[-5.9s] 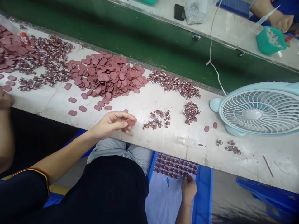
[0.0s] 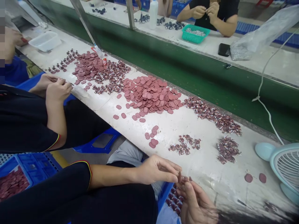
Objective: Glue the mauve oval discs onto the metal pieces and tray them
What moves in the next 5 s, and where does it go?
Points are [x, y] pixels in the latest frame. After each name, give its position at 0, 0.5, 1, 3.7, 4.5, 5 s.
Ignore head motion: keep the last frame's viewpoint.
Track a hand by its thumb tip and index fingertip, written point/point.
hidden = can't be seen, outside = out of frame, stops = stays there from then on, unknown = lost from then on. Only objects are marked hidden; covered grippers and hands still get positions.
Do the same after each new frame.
mauve oval disc: [180, 177] outside outside hidden hidden hidden
mauve oval disc: hidden hidden [152, 127] [177, 177] [173, 168] [168, 162]
left hand: [179, 182]/[179, 177] [156, 133]/[156, 133] [158, 133]/[154, 130] [176, 177]/[182, 173] [174, 168]/[178, 166] [169, 163]/[173, 161]

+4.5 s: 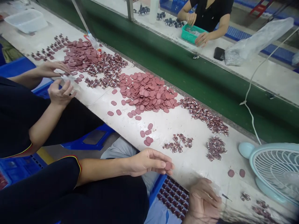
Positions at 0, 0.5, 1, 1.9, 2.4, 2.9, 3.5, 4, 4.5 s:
mauve oval disc: [168, 166] [163, 160] [165, 164] [171, 173] [188, 216] outside outside outside hidden
small metal piece: hidden [190, 146] [188, 170] hidden hidden outside outside outside hidden
mauve oval disc: hidden hidden hidden hidden hidden hidden [158, 136] [157, 136] [168, 151]
left hand: [168, 166]/[172, 164] [164, 161]/[167, 159] [166, 165]/[170, 162] [170, 176]/[168, 177] [168, 166]/[167, 162] [150, 127]/[149, 129] [155, 135]/[156, 134] [159, 138]/[158, 137] [169, 152]/[170, 151]
right hand: [211, 190]/[213, 183] [188, 149]/[189, 144] [185, 171]/[186, 167] unknown

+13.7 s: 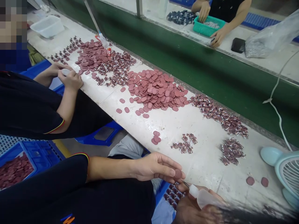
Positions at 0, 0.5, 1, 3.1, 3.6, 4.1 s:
translucent glue bottle: hidden [222, 195] hidden [214, 180] stops
mauve oval disc: [178, 174] [177, 171] [161, 152] [184, 181] hidden hidden
left hand: [175, 175]/[181, 170] [176, 172]/[181, 168] [161, 152]/[165, 149] [170, 163]/[169, 161] [158, 143]/[158, 140] [155, 140]/[159, 135]

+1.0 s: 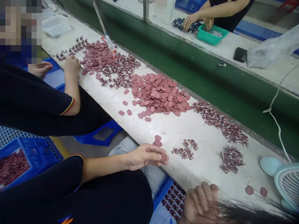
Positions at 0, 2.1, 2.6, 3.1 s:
mauve oval disc: [163, 157] [184, 188] hidden hidden
left hand: [163, 158]/[166, 155] [172, 170]/[170, 167] [159, 147]/[159, 145] [157, 145]/[161, 140]
right hand: [204, 186]/[186, 180] [188, 190]/[188, 187] unknown

